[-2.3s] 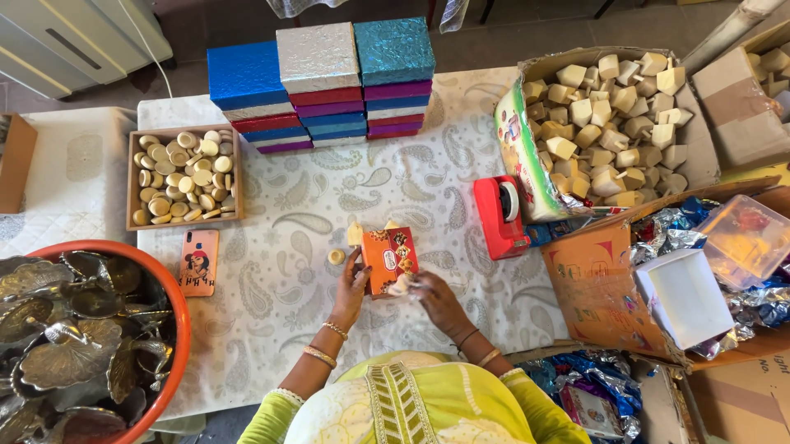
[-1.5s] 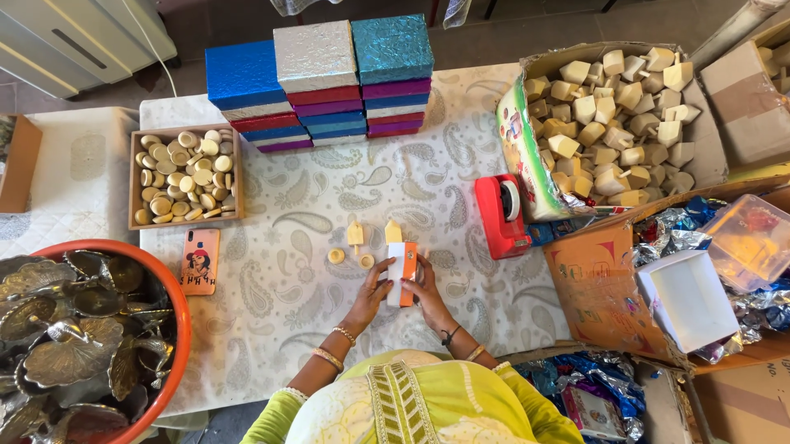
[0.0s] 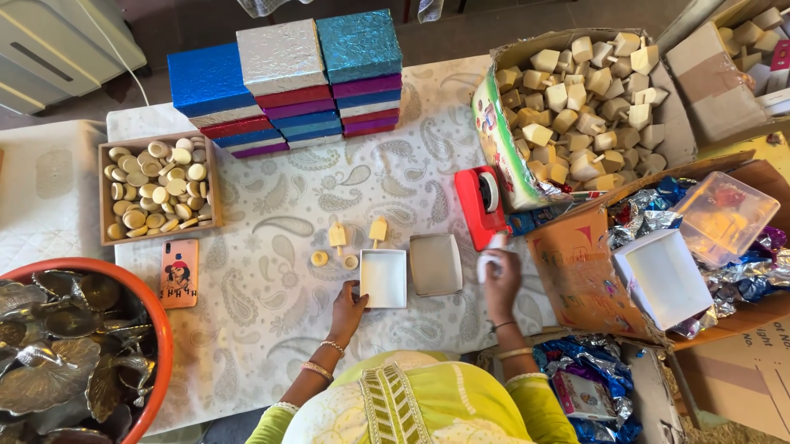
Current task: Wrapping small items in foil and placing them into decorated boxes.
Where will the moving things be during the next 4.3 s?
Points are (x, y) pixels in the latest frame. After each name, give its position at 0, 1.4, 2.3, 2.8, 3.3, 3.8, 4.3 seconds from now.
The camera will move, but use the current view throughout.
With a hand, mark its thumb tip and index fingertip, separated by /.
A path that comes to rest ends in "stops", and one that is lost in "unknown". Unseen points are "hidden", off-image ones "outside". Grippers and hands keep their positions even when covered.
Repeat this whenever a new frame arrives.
small white box base: (383, 279) (372, 258) (368, 254) (367, 253) (368, 250) stops
crumpled white cloth: (492, 255) (512, 265) stops
wooden spinning top: (337, 236) (337, 236) (337, 236) (337, 236) (336, 232) (336, 237) (364, 250)
left hand: (367, 296)/(361, 282) (361, 289)/(355, 285) (362, 284)/(354, 282) (340, 252)/(334, 234) (339, 235)/(328, 221) (329, 254)/(334, 225) (359, 260)/(357, 236)
right hand: (489, 263)/(490, 252) (382, 239)/(382, 215) (369, 247)/(371, 230) (382, 257)/(389, 240) (394, 286)/(396, 276) (384, 277)/(388, 256) (386, 279)/(396, 248)

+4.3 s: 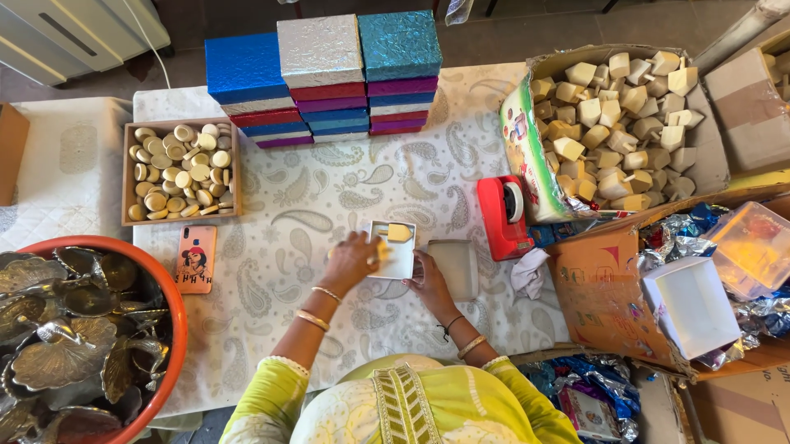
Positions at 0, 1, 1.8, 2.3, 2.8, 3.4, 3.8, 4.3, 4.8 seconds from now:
wooden spinning top: (381, 250) (394, 270) stops
round wooden disc: (333, 257) (333, 257) (336, 257) (353, 255) (372, 253) stops
left hand: (377, 261)/(376, 237) (392, 273)/(397, 262) (337, 267)/(334, 244) (359, 271)/(354, 251) (378, 261)/(369, 244) stops
right hand: (402, 281)/(414, 251) (403, 282)/(409, 251) (412, 281)/(417, 261) (407, 306)/(406, 299) (396, 333)/(396, 327) stops

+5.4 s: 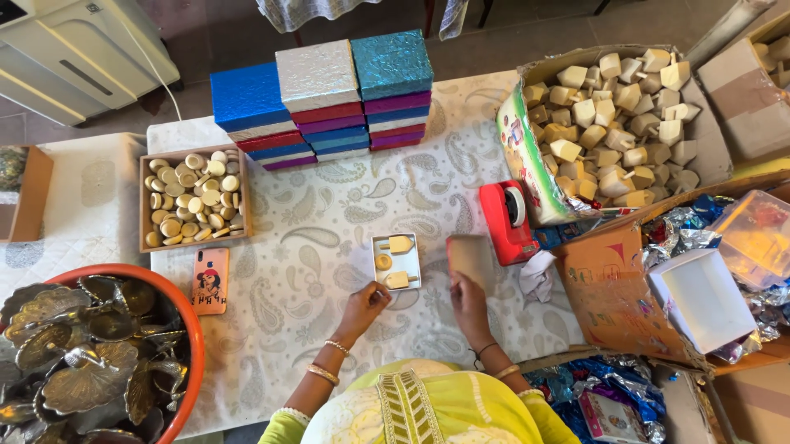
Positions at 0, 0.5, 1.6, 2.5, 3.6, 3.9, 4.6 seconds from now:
orange decorated box lid: (469, 261) (391, 244) (396, 257) (387, 245) (398, 239) stops
left hand: (387, 297)/(383, 295) (377, 267)/(367, 247) (378, 293)/(385, 282) (390, 277)/(401, 252) (397, 328)/(402, 301) (397, 326)/(400, 297) (390, 321)/(385, 289)
right hand: (450, 290)/(453, 273) (417, 263)/(421, 243) (418, 276)/(422, 260) (425, 281)/(423, 273) (451, 334)/(457, 318) (460, 347)/(463, 335) (602, 401)/(609, 401)

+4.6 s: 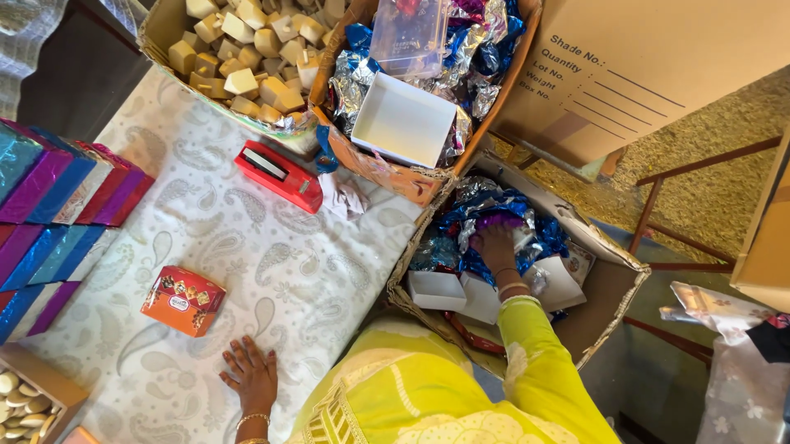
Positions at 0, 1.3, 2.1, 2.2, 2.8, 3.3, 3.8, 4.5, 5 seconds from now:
purple and silver foil sheet: (497, 223) (482, 229) (468, 229) (466, 229) (469, 232) (474, 230) (474, 237) (461, 251) (460, 252)
small white and pink printed box: (484, 250) (484, 250) (484, 250) (484, 250) (484, 250) (484, 250) (484, 250) (506, 266) (508, 256)
left hand: (272, 352)/(243, 335) (272, 358)/(242, 344) (268, 359)/(238, 346) (267, 359)/(237, 346) (270, 357)/(239, 343) (268, 355)/(238, 340) (267, 355)/(238, 340) (365, 310)/(365, 303) (440, 296)/(436, 264)
right hand: (475, 236)/(480, 231) (494, 222)/(493, 219) (486, 220)/(484, 215) (487, 221)/(483, 215) (494, 223)/(490, 217) (501, 216)/(497, 212) (496, 212)/(492, 208) (440, 254)/(435, 248) (439, 264)/(435, 255)

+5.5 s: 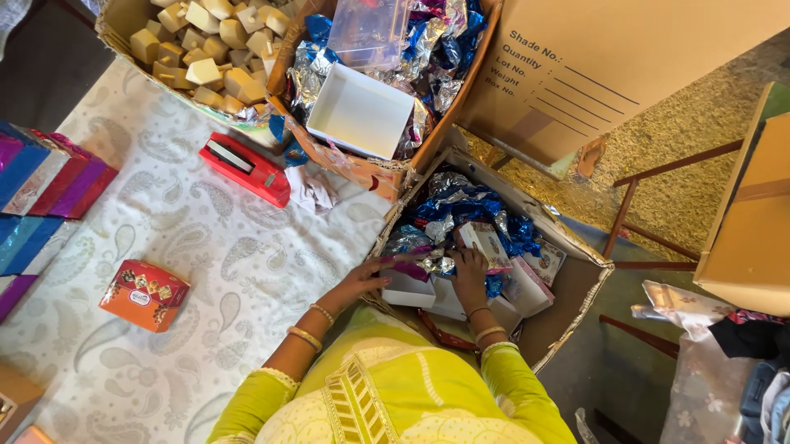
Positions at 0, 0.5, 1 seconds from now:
left hand: (388, 280)/(395, 266) (370, 285)/(380, 272) (371, 287)/(378, 275)
right hand: (451, 274)/(450, 251) (452, 267)/(447, 249) (435, 256)/(434, 253)

